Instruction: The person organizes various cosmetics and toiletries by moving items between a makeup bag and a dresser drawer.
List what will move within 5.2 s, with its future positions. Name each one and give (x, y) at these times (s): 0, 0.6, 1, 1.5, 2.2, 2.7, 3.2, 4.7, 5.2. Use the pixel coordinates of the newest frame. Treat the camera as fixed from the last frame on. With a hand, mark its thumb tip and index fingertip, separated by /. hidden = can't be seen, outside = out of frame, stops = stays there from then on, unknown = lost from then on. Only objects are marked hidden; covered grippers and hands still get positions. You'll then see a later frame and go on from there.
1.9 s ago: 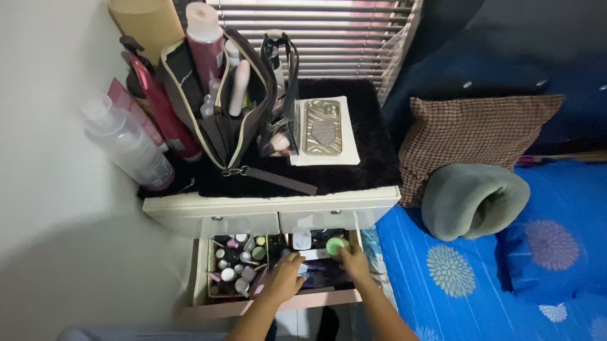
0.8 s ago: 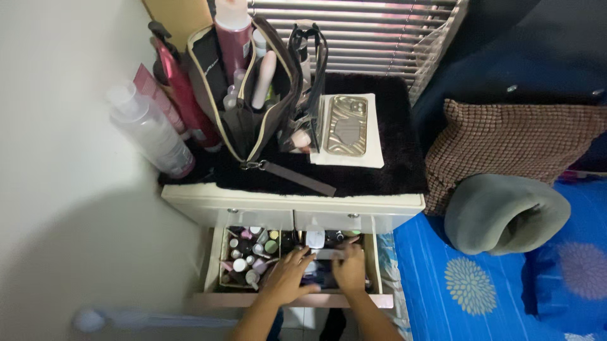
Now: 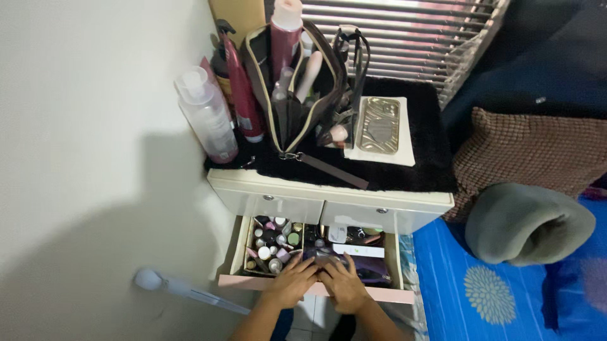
pink-fronted dresser drawer: (318, 265) (315, 241) (317, 239) (312, 232) (308, 237) stops
phone in gold case: (380, 125) (380, 125) (380, 125) (380, 125) (380, 125) (380, 125) (380, 125) (355, 129) (364, 119)
flat white pouch: (384, 134) (384, 134) (384, 134) (384, 134) (384, 134) (384, 134) (384, 134) (413, 126) (433, 135)
purple-trimmed clear pouch: (358, 268) (358, 268) (358, 268) (358, 268) (358, 268) (358, 268) (344, 235) stops
left hand: (298, 299)/(317, 276) (286, 244)/(294, 227) (285, 262)/(275, 239) (288, 251)/(283, 233) (293, 251)/(273, 228) (309, 252)/(310, 240) (302, 254)/(308, 245) (360, 159)/(362, 156) (391, 149)/(384, 133)
right hand: (336, 300)/(320, 275) (326, 250)/(324, 243) (326, 255)/(329, 254) (333, 251)/(329, 243) (335, 254)/(344, 236) (318, 257)/(319, 240) (319, 262)/(324, 250) (443, 127)/(435, 123) (448, 163)/(463, 139)

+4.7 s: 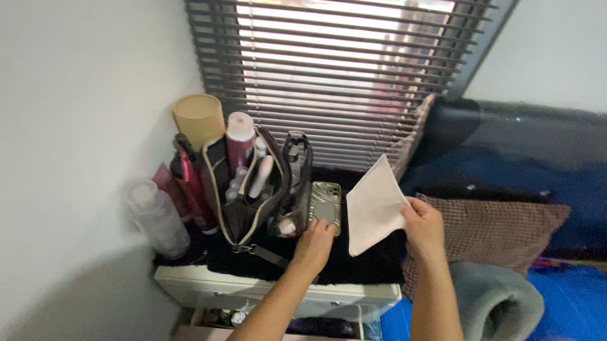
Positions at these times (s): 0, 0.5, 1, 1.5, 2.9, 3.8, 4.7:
pink-fronted dresser drawer: (277, 328) (277, 328) (277, 328) (291, 322) outside stops
flat white pouch: (376, 206) (390, 220) (339, 299) (340, 307) (346, 334) outside outside
purple-trimmed clear pouch: (321, 327) (321, 327) (321, 327) (321, 327) outside outside outside
left hand: (331, 236)/(333, 232) (355, 230)/(349, 214) (327, 287)/(335, 267) outside/(296, 317) outside outside outside
right hand: (402, 205)/(396, 201) (408, 243)/(419, 219) (345, 293)/(338, 263) (375, 307)/(366, 301) (371, 325)/(357, 313) outside outside

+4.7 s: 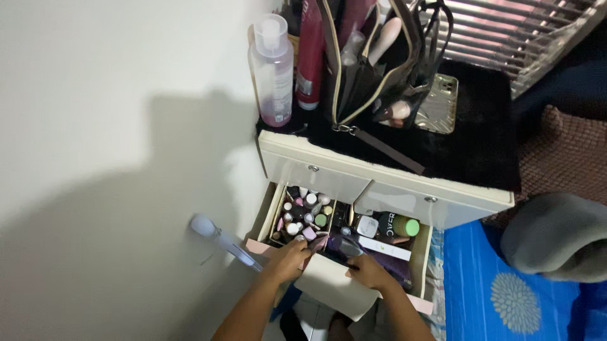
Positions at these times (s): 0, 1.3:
flat white pouch: (337, 286) (331, 242)
left hand: (300, 268)/(306, 258) (288, 227)/(280, 221)
right hand: (348, 275)/(354, 270) (344, 229)/(349, 216)

